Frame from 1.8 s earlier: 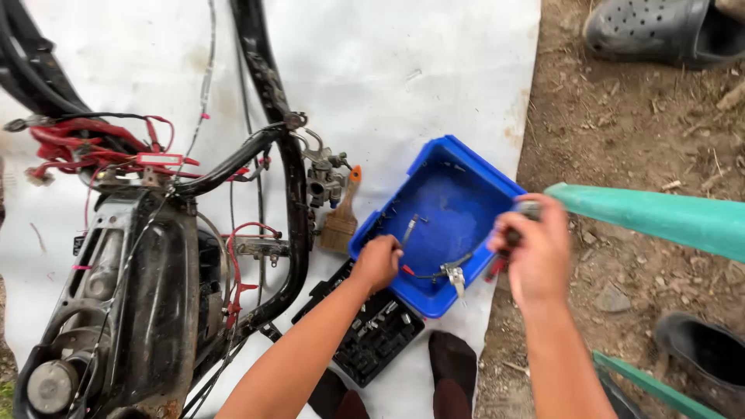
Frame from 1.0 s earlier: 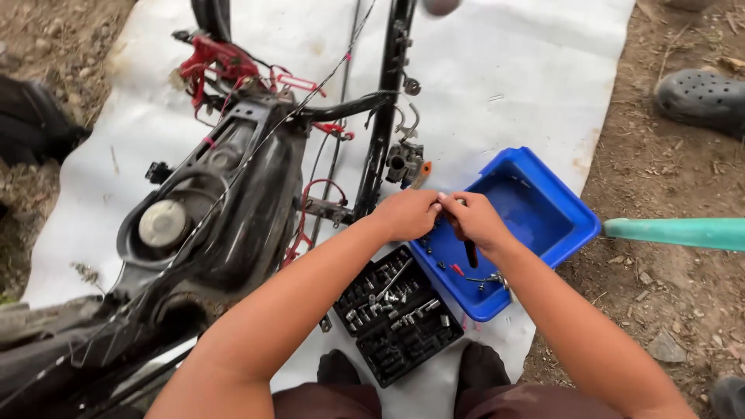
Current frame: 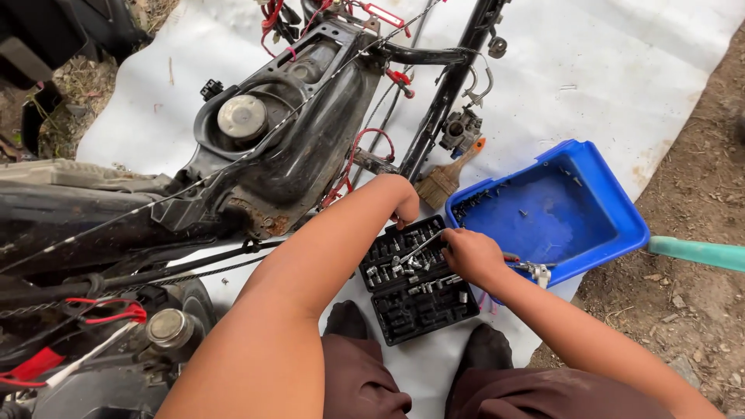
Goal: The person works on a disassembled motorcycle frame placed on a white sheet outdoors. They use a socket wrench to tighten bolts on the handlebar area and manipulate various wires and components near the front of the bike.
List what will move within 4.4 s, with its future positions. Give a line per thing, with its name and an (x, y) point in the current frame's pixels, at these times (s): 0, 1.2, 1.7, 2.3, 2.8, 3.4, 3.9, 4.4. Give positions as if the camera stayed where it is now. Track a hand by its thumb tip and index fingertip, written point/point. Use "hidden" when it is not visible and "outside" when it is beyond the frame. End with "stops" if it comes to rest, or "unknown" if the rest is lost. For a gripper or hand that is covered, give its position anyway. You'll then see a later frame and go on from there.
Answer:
ratchet wrench with red and black handle: (489, 253) (449, 243) (473, 246) (521, 247) (513, 277) (520, 280) hidden hidden
black socket set case: (417, 280) (417, 280) (417, 280) (417, 280) (417, 280) (417, 280) (434, 292) (463, 273)
blue plastic tub: (547, 219) (547, 219) (547, 219) (547, 219) (547, 219) (547, 219) (547, 219) (603, 213)
left hand: (404, 224)/(399, 232) (410, 216)/(410, 224) (412, 216)/(410, 223) (408, 214)/(406, 220) (406, 211)/(405, 219) (406, 218)/(403, 224) (406, 215)/(404, 214) (400, 214)/(397, 212)
right hand: (444, 253)/(445, 241) (414, 260)/(414, 251) (430, 250)/(422, 239) (472, 239)/(467, 228) (480, 287)/(468, 280) (482, 282)/(468, 274) (461, 262)/(472, 259) (494, 242)/(501, 236)

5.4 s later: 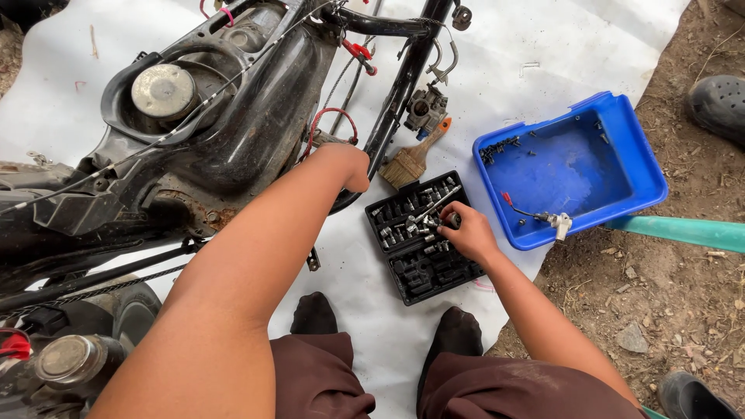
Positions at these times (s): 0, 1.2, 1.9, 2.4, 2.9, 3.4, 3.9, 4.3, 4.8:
ratchet wrench with red and black handle: (454, 220) (438, 197) (461, 196) (453, 191) (446, 186) (439, 181) (441, 179) (445, 177) (483, 177)
left hand: (351, 181)/(349, 180) (352, 180)/(352, 179) (356, 179)/(353, 179) (356, 180)/(354, 177) (361, 179)/(357, 177) (360, 176)/(357, 175) (363, 175)/(361, 174) (372, 178)/(369, 174) (429, 169)/(429, 178)
right hand: (439, 229)/(445, 216) (426, 202)/(429, 188) (423, 199)/(417, 188) (419, 199)/(421, 184) (426, 192)/(424, 183) (438, 191)/(437, 178) (430, 188)/(437, 181) (432, 187)/(441, 180) (461, 177)/(465, 172)

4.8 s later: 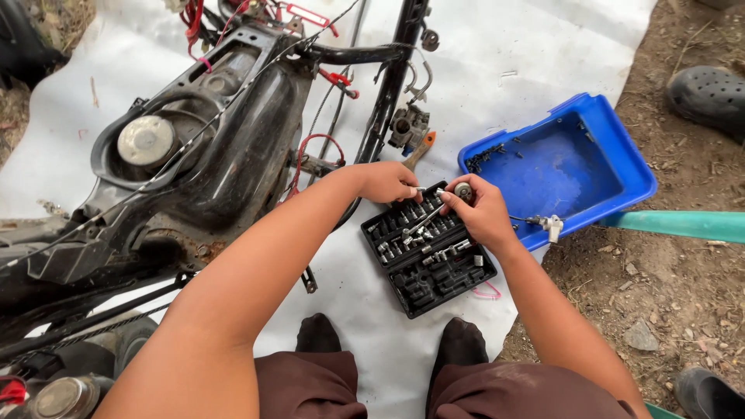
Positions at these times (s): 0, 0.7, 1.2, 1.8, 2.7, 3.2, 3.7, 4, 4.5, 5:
ratchet wrench with red and black handle: (464, 194) (481, 197) (491, 186) (511, 180) (515, 185) (490, 171) (497, 163) (711, 241) hidden hidden
steel socket extension bar: (416, 189) (440, 185) (456, 172) (464, 162) (473, 164) (482, 85) outside (641, 15) hidden hidden
small chrome socket: (440, 192) (452, 186) (465, 174) (477, 165) (483, 167) (497, 77) outside outside hidden hidden
left hand: (413, 193)/(415, 201) (437, 191)/(439, 199) (453, 175)/(451, 180) (462, 170)/(466, 170) (473, 164)/(467, 178) (484, 93)/(478, 118) outside outside unknown
right hand: (444, 197)/(447, 192) (457, 195)/(462, 188) (463, 182)/(466, 171) (480, 173)/(484, 163) (487, 171)/(494, 169) (515, 127)/(505, 117) (525, 123)/(500, 121) outside/(695, 121) unknown

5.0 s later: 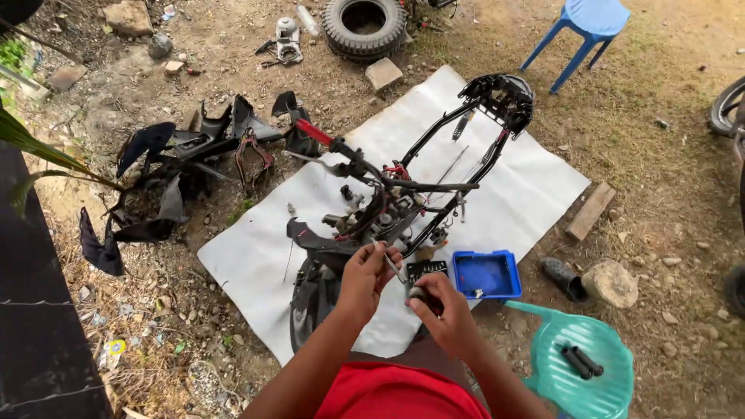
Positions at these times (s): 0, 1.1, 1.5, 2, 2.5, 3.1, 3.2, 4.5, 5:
ratchet wrench with red and black handle: (423, 298) (358, 275) (365, 274) (358, 283) (381, 257) (274, 257) (273, 250) (290, 262) (291, 260)
steel socket extension bar: (392, 265) (334, 251) (345, 255) (344, 256) (363, 234) (278, 236) (274, 231) (302, 243) (300, 243)
small chrome socket: (376, 244) (318, 231) (335, 233) (339, 233) (347, 212) (281, 213) (274, 207) (312, 224) (307, 222)
left hand: (379, 247)/(386, 248) (321, 232)/(328, 232) (330, 231)/(342, 232) (342, 245)/(351, 257) (351, 219)/(362, 225) (284, 224)/(294, 233) (274, 215)/(284, 225) (310, 233)/(319, 249) (303, 229)/(312, 244)
right hand: (414, 302)/(421, 286) (355, 278)/(360, 267) (361, 275)/(364, 272) (351, 294)/(368, 283) (373, 262)/(374, 271) (268, 265)/(286, 265) (260, 256)/(270, 263) (282, 265)/(289, 266) (297, 259)/(291, 268)

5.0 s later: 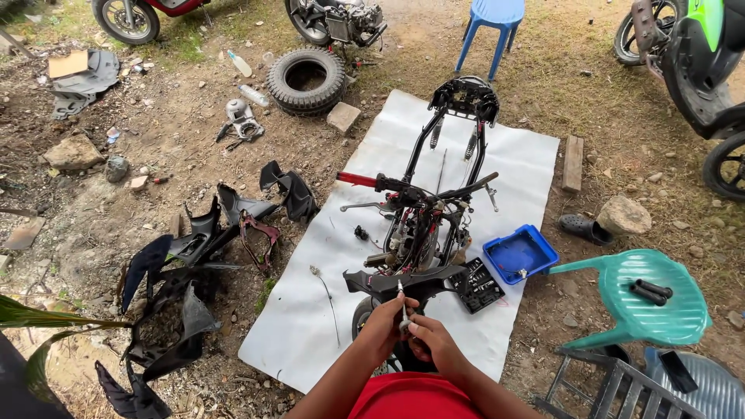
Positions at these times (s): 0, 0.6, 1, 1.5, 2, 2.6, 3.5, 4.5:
ratchet wrench with red and black handle: (407, 329) (399, 321) (374, 306) (360, 310) (385, 312) (404, 291) (351, 276) (363, 237)
steel socket extension bar: (404, 308) (393, 292) (371, 279) (356, 278) (389, 287) (407, 267) (363, 257) (367, 224)
small chrome socket: (400, 285) (392, 277) (370, 265) (353, 265) (391, 268) (411, 250) (375, 243) hidden
motorcycle handlebar with red grip and front steering assembly: (421, 196) (421, 196) (421, 196) (421, 196) (421, 196) (436, 190) (430, 202) (435, 205)
left hand: (399, 293)/(414, 304) (399, 301)/(403, 313) (376, 285)/(376, 297) (357, 277)/(352, 289) (348, 255)/(348, 259) (376, 154)/(367, 159) (394, 179)/(387, 165) (390, 177)/(390, 161)
right hand: (414, 325)/(410, 337) (397, 333)/(402, 317) (372, 318)/(376, 303) (363, 303)/(355, 305) (385, 310)/(380, 311) (399, 294)/(403, 291) (347, 276)/(354, 275) (353, 234)/(366, 229)

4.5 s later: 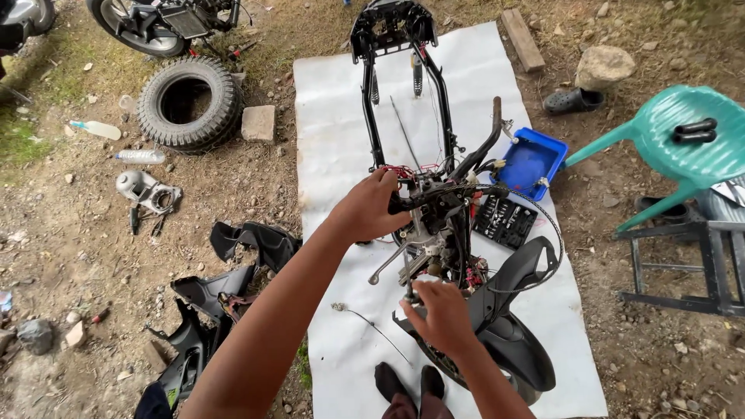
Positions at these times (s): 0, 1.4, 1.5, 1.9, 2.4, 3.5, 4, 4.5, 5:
ratchet wrench with red and black handle: (416, 299) (442, 253) (443, 253) (443, 250) (443, 248) (408, 254) (395, 259) (398, 255) (435, 248)
steel socket extension bar: (409, 279) (417, 242) (418, 243) (419, 241) (417, 240) (424, 235) (418, 234) (420, 225) (418, 233)
left hand: (408, 214)/(390, 190) (391, 190)/(385, 178) (392, 189)/(387, 178) (392, 186)/(388, 177) (392, 186)/(388, 176) (397, 189)/(390, 174) stops
right hand: (403, 303)/(413, 286) (416, 270)/(421, 252) (417, 268)/(422, 253) (415, 267)/(421, 250) (416, 265)/(422, 249) (433, 247)/(427, 258) (424, 239)/(418, 264) (424, 241)/(419, 265) (415, 235)/(421, 249)

